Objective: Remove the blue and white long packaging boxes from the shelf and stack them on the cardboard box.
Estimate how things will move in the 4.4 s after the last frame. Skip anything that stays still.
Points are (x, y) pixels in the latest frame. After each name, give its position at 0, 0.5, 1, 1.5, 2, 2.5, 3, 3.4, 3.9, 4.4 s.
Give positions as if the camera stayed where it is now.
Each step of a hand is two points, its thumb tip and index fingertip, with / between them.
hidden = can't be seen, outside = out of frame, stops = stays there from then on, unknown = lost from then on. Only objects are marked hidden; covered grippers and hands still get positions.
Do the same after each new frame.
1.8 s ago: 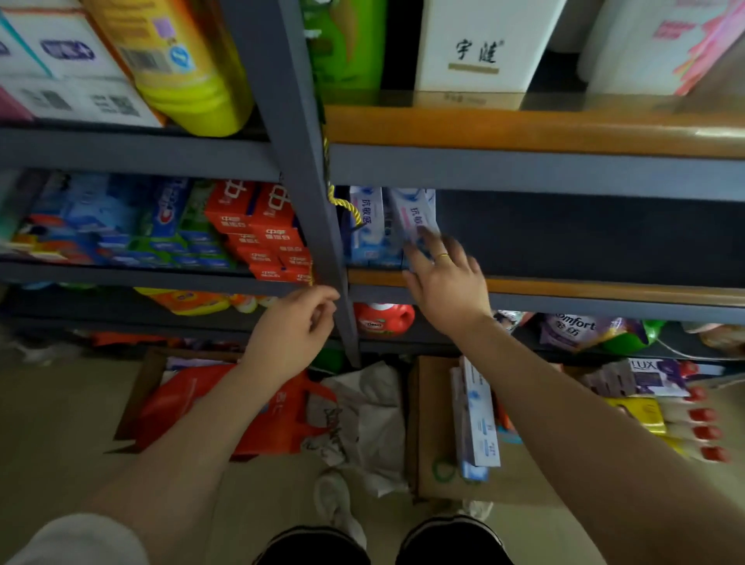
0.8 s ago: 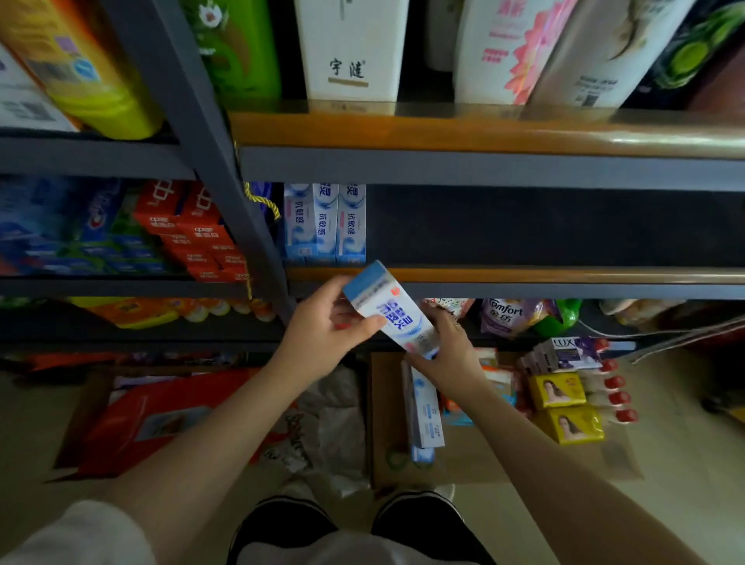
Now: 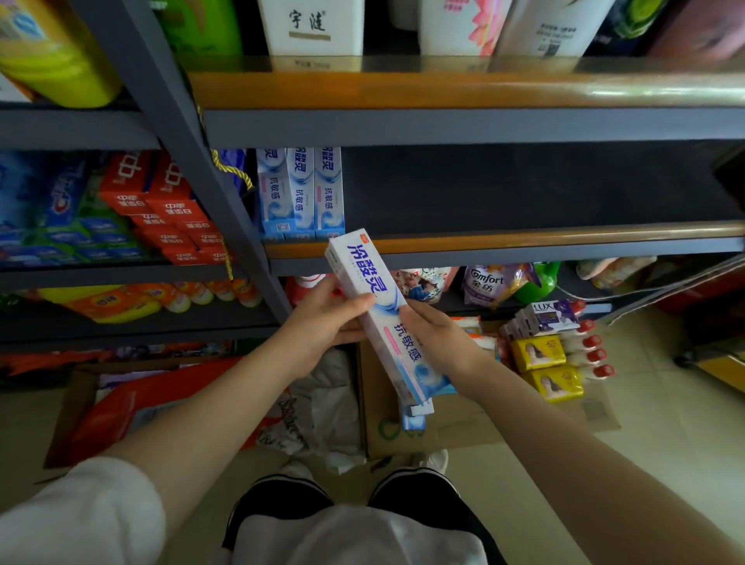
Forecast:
blue and white toothpaste box: (387, 317) (439, 343) (480, 413) (474, 431) (481, 404) (461, 403) stops
blue and white toothpaste box: (302, 190) (302, 190) (302, 190) (302, 190) (302, 190) (302, 190) (312, 181) (379, 188) (444, 219) (485, 243)
blue and white toothpaste box: (329, 192) (329, 192) (329, 192) (329, 192) (329, 192) (329, 192) (329, 186) (329, 181) (355, 174) (413, 266)
left hand: (374, 295)/(371, 283) (384, 325)/(399, 314) (491, 415)/(476, 389) (421, 402)/(430, 400) (394, 386)/(401, 383) (280, 295)/(290, 278) (279, 276)/(287, 259) (346, 208)/(324, 189) (375, 208)/(335, 180) (402, 273)/(400, 286)
right hand: (395, 304)/(383, 299) (450, 323)/(404, 324) (483, 376)/(462, 390) (464, 407)/(461, 423) (469, 400)/(464, 403) (305, 230)/(299, 206) (319, 216)/(332, 187) (384, 217)/(412, 199) (444, 245)/(453, 245) (467, 280)/(460, 265)

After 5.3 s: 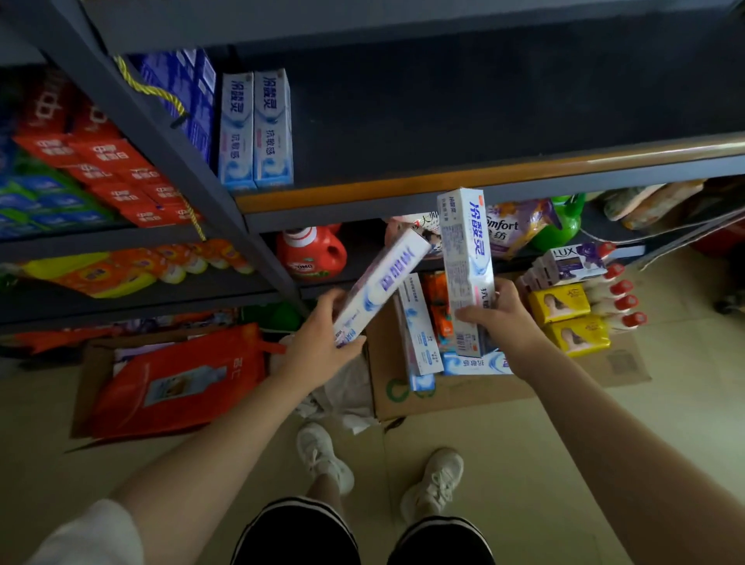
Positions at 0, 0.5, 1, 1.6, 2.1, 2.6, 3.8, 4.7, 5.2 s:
blue and white toothpaste box: (468, 270) (447, 300) (480, 296) (483, 290) (350, 358) outside outside outside outside
blue and white toothpaste box: (380, 287) (361, 342) (380, 339) (391, 357) stops
left hand: (363, 335)/(343, 291) (366, 364)/(356, 352) (391, 379)/(364, 346) (396, 339)/(395, 321) (277, 420)/(284, 404) outside outside outside outside
right hand: (456, 310)/(476, 290) (442, 336)/(457, 316) (471, 321)/(474, 306) (472, 330)/(494, 297) (358, 377)/(352, 362) outside outside outside outside

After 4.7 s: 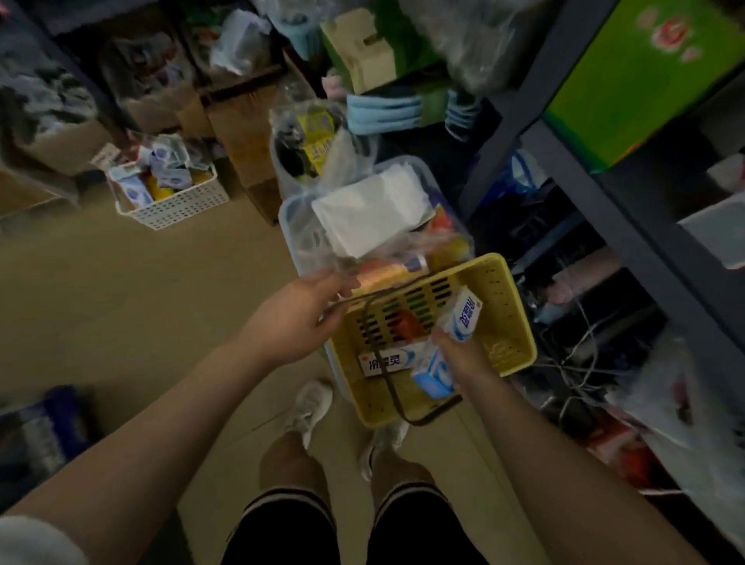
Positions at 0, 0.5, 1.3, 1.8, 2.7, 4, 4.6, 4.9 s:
blue and white toothpaste box: (449, 341) (409, 335) hidden hidden hidden hidden hidden hidden
yellow plastic basket: (433, 338) (421, 325) outside hidden hidden hidden hidden hidden
left hand: (346, 301)/(354, 284) (347, 291)/(358, 288) outside outside unknown
right hand: (429, 328)/(441, 331) (414, 354)/(415, 354) outside unknown

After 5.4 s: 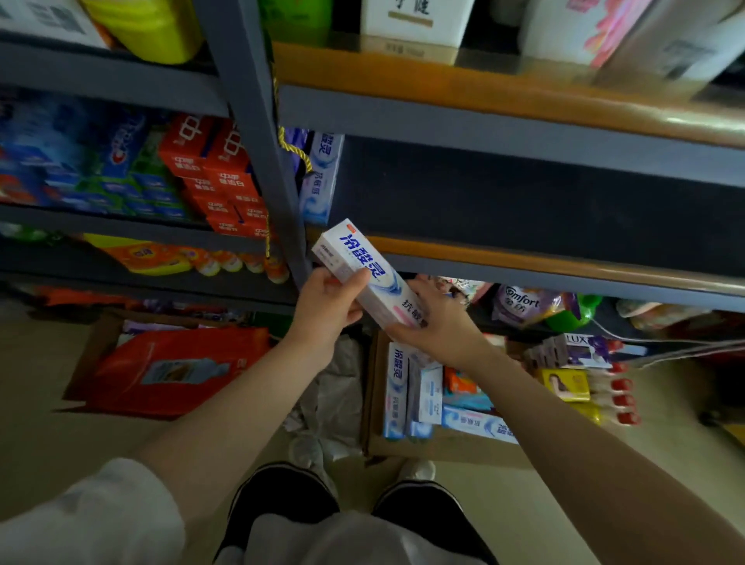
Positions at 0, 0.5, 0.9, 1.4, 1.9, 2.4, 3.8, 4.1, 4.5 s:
blue and white toothpaste box: (372, 280) (399, 299) (427, 299) (411, 300) (418, 318) (437, 328) (486, 424) stops
left hand: (366, 268)/(363, 266) (378, 263)/(391, 259) (420, 326)/(433, 270) (392, 285)/(403, 277) (403, 283)/(420, 282) (439, 317)/(442, 308) (406, 316)/(414, 311) (357, 222)/(349, 207) (349, 203)/(319, 169)
right hand: (385, 323)/(394, 285) (401, 339)/(402, 318) (424, 324)/(444, 286) (402, 338)/(429, 296) (429, 336)/(408, 320) (440, 362)/(457, 333) (492, 356)/(488, 348) (447, 255)/(441, 249) (441, 243)/(431, 237)

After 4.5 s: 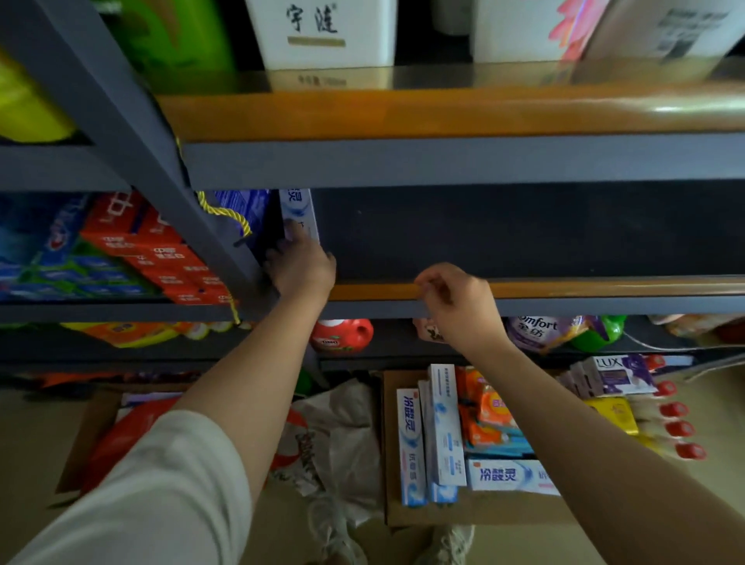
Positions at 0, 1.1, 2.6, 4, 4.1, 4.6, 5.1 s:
blue and white toothpaste box: (299, 219) (493, 344) (514, 393) (351, 407) (342, 399) (361, 395) (354, 232)
blue and white toothpaste box: (447, 424) (447, 424) (447, 424) (430, 408) (417, 417) (468, 349) (431, 233)
left hand: (323, 251)/(285, 219) (433, 387)/(435, 320) (499, 444)/(504, 411) (344, 417)/(352, 407) (336, 415)/(349, 401) (353, 410)/(373, 409) (342, 219)/(349, 223)
right hand: (428, 284)/(416, 278) (505, 381)/(512, 339) (525, 357)/(518, 368) (424, 444)/(443, 415) (421, 448)/(425, 422) (485, 378)/(448, 366) (427, 232)/(425, 250)

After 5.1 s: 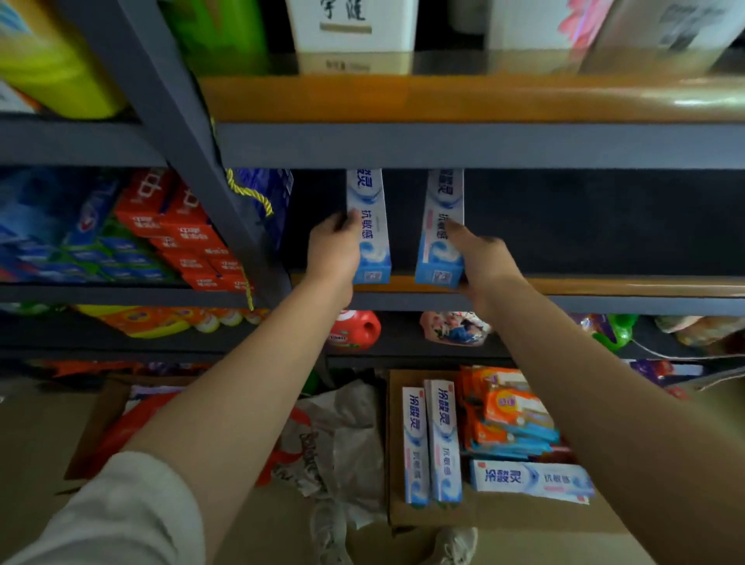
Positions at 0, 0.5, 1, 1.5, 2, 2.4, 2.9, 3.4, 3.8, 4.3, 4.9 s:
blue and white toothpaste box: (416, 445) (416, 445) (416, 445) (416, 445) (416, 445) (416, 445) (416, 445) (416, 437) (402, 430) (376, 400) (365, 231)
blue and white toothpaste box: (368, 225) (358, 218) (340, 215) (331, 207) (298, 214) (294, 234) stops
blue and white toothpaste box: (442, 227) (388, 218) (369, 217) (358, 212) (328, 215) (329, 227) stops
blue and white toothpaste box: (442, 439) (442, 439) (442, 439) (442, 439) (442, 439) (442, 439) (442, 439) (443, 428) (467, 410) (453, 379) (442, 222)
left hand: (357, 210)/(364, 214) (358, 217)/(344, 201) (352, 244)/(338, 222) (341, 249)/(335, 226) (320, 268)/(326, 241) (343, 309)/(353, 273) (393, 461)/(393, 438) (433, 493)/(405, 447) (404, 479)/(381, 462) (353, 456)/(331, 420) (345, 267)/(318, 245)
right hand: (439, 225)/(436, 241) (378, 226)/(393, 229) (368, 237)/(368, 236) (351, 240)/(356, 232) (342, 239)/(334, 236) (402, 243)/(395, 236) (445, 456)/(460, 462) (452, 471)/(468, 461) (474, 445)/(485, 431) (482, 422)/(488, 399) (436, 245)/(468, 238)

